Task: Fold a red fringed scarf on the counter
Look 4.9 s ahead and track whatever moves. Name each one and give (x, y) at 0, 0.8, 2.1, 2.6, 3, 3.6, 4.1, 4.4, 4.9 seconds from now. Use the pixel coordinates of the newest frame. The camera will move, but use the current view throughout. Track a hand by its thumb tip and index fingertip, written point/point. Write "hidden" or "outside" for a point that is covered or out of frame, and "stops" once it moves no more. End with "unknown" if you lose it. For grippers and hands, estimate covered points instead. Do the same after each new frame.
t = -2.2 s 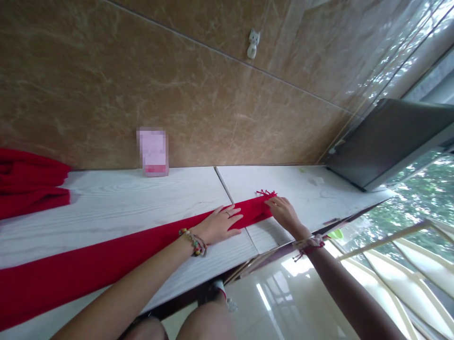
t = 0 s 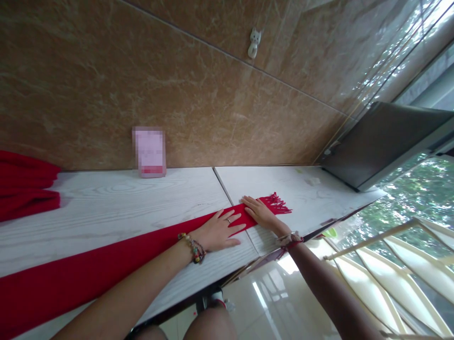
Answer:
left hand: (242, 243)/(246, 227) (236, 235)/(236, 225) (236, 240)/(236, 235) (241, 248)/(245, 231) (242, 247)/(245, 230) (240, 248)/(244, 230) (241, 248)/(245, 230) (241, 247)/(244, 230) (241, 244)/(244, 228)
right hand: (245, 208)/(239, 201) (247, 221)/(243, 215) (256, 224)/(247, 226) (251, 215)/(245, 211) (250, 211)/(243, 203) (271, 201)/(267, 193) (258, 207)/(252, 199) (266, 199)/(263, 193) (262, 204)/(258, 199)

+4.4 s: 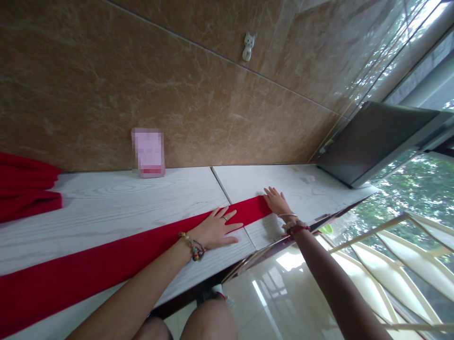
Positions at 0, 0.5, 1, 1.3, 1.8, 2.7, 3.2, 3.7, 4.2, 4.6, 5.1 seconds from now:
right hand: (263, 196)/(260, 190) (259, 201)/(255, 196) (267, 196)/(266, 196) (270, 191)/(269, 192) (274, 194)/(272, 196) (274, 202)/(269, 205) (284, 200)/(278, 200) (280, 200)/(274, 203) (269, 194)/(264, 196) (263, 198)/(257, 199) (265, 196)/(255, 195)

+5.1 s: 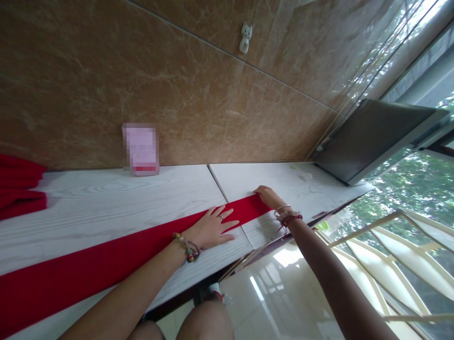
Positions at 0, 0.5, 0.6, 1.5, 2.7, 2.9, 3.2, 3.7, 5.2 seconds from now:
red fringed scarf: (123, 254) (120, 254) (123, 254) (139, 235) (138, 239) (136, 239) (136, 239) (138, 240) (145, 238)
left hand: (235, 239)/(238, 222) (235, 234)/(237, 222) (228, 235)/(230, 222) (173, 240)/(182, 221) (82, 262)/(109, 253) (73, 263)/(80, 267) (62, 266)/(69, 270) (53, 294)/(77, 287) unknown
right hand: (263, 194)/(252, 193) (249, 193)/(243, 189) (237, 201)/(231, 194) (249, 190)/(244, 185) (171, 241)/(154, 243) (171, 238)/(154, 241) (169, 235)/(158, 239) (170, 240)/(163, 248) (165, 242)/(155, 220)

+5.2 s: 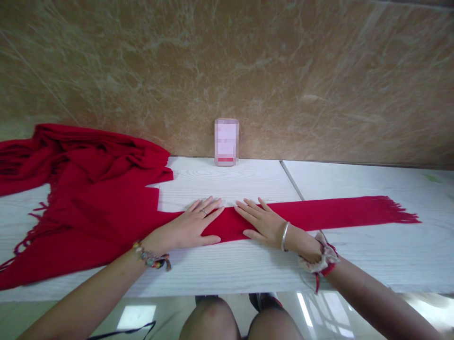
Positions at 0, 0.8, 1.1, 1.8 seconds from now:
red fringed scarf: (226, 224) (224, 225) (217, 227) (215, 227)
right hand: (241, 233)/(233, 210) (240, 235)/(231, 212) (209, 245)/(199, 218) (179, 238)/(167, 235)

